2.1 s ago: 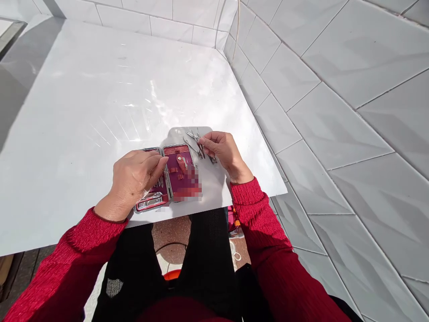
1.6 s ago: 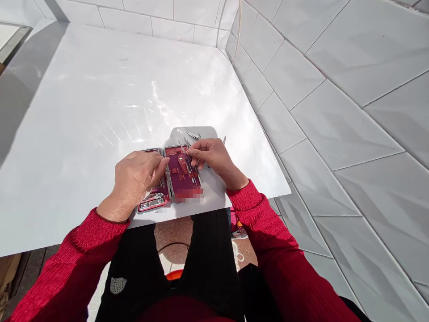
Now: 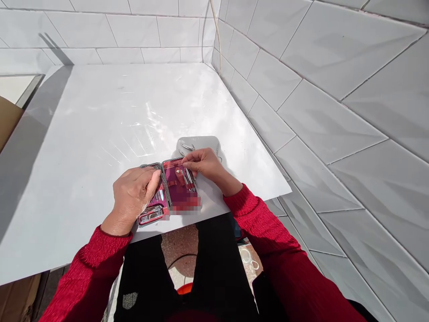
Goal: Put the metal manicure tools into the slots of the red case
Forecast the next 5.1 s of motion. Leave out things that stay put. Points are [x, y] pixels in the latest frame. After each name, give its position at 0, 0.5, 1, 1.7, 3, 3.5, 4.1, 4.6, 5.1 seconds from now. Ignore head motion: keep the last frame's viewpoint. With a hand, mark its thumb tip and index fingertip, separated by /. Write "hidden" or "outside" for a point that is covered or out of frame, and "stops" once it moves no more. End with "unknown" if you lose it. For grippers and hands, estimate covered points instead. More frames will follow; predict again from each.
metal cuticle nippers: [185, 158] [185, 158] [185, 158] [185, 158] [186, 159] [189, 153] [176, 165] [180, 168] [182, 170]
left hand: [158, 173]/[158, 179] [156, 169]/[157, 167] [148, 168]/[153, 163] [147, 169]/[152, 169] [181, 175]/[182, 176] [183, 180]/[185, 180] [181, 181]/[186, 179] [180, 180]/[184, 178] [178, 177]/[180, 175]
right hand: [181, 165]/[181, 167] [184, 167]/[183, 169] [195, 155]/[194, 158] [196, 154]/[200, 159] [193, 157]/[187, 144] [190, 146]/[187, 136] [180, 160]/[174, 151] [181, 162]/[177, 162] [184, 154]/[183, 161]

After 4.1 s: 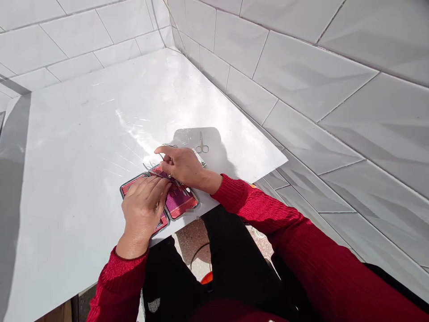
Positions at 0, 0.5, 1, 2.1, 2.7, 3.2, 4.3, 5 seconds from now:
metal cuticle nippers: [156, 171] [163, 172] [166, 174] [165, 183] stops
small slanted nail clipper: [170, 147] [170, 147] [170, 147] [171, 153] [173, 156] [167, 167] [160, 171] [163, 170]
left hand: [166, 186]/[172, 182] [165, 185]/[169, 182] [161, 183]/[164, 180] [150, 176]/[154, 179] [153, 178]/[159, 177] stops
right hand: [162, 164]/[153, 156] [163, 165]/[160, 166] [164, 156]/[166, 164] [177, 153]/[176, 157] [178, 155]/[180, 157] [170, 164]/[175, 168] [166, 169]/[170, 175] [167, 169]/[168, 172]

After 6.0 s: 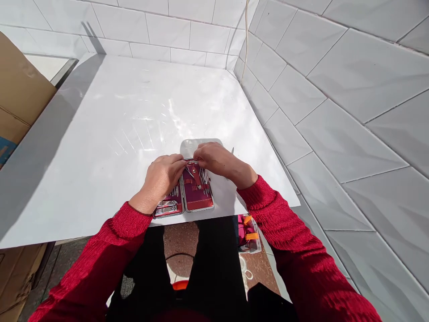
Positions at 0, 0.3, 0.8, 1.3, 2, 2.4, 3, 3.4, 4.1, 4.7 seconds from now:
silver nail clipper: hidden hidden hidden hidden hidden hidden [225, 167] [225, 167] [222, 170] [193, 192]
left hand: [185, 165]/[186, 168] [186, 165]/[186, 166] [185, 165]/[186, 168] [184, 165]/[186, 169] [185, 165]/[187, 167] [184, 165]/[187, 167] [179, 161]/[182, 162] [166, 159]/[169, 161] [167, 165]/[170, 168] [169, 166]/[171, 169]
right hand: [200, 162]/[202, 168] [200, 162]/[203, 168] [189, 163]/[192, 169] [194, 161]/[197, 166] [194, 160]/[195, 166] [193, 159]/[193, 166] [237, 158]/[236, 164] [235, 158]/[235, 165] [223, 169]/[223, 173] [196, 198]/[197, 205]

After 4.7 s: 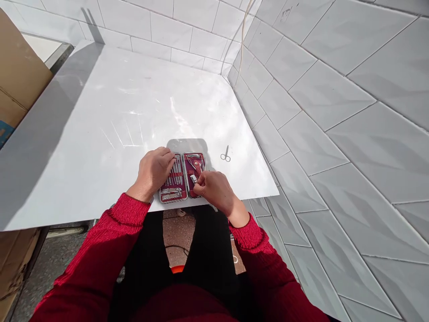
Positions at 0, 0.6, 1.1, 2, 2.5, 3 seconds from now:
small metal scissors: [226, 155] [226, 155] [226, 155] [225, 153] [222, 158] [220, 165]
right hand: [198, 187]/[199, 192] [194, 173]/[194, 177] [227, 157]/[227, 160] [224, 155]/[226, 157] [225, 164]/[225, 166] [224, 171]/[224, 175]

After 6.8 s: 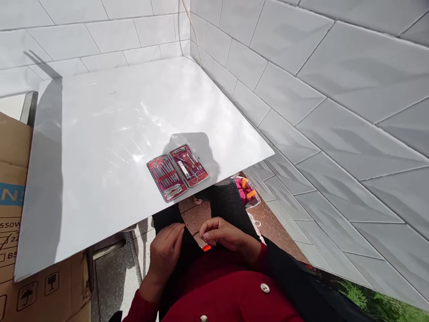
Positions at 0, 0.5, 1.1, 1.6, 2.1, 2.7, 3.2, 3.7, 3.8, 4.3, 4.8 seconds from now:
left hand: [182, 232]/[188, 227] [190, 253]/[196, 249] [173, 270]/[176, 261] [168, 241]/[173, 233] [161, 191]/[153, 179] [158, 193]/[152, 177] [157, 193]/[153, 177] [163, 193]/[155, 180] [165, 196]/[158, 182] [172, 204]/[161, 186] [173, 203]/[162, 185]
right hand: [203, 240]/[201, 239] [201, 258]/[198, 260] [197, 258]/[195, 258] [203, 231]/[197, 235] [206, 181]/[201, 170] [204, 184]/[200, 172] [205, 182]/[198, 169] [206, 180]/[199, 170] [207, 181]/[200, 170] [205, 174]/[203, 170] [203, 180]/[200, 174]

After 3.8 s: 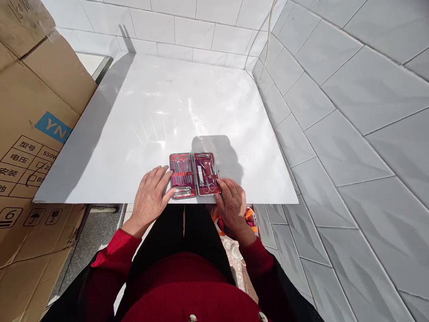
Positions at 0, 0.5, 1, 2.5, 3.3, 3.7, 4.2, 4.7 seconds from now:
pair of large nail clippers: [182, 192] [182, 192] [182, 192] [182, 192] [191, 189] [192, 174] [145, 169] [145, 167]
left hand: [174, 190]/[173, 174] [177, 200]/[174, 179] [178, 200]/[176, 178] [179, 196]/[179, 180] [180, 197]/[179, 181] [180, 198]/[179, 182] [179, 198]/[178, 188] [180, 195]/[181, 185]
right hand: [218, 194]/[215, 181] [219, 188]/[219, 182] [215, 192]/[214, 185] [206, 170]/[204, 173] [194, 191]/[195, 191] [195, 177]/[199, 179] [154, 170]/[157, 168] [215, 172]/[213, 174]

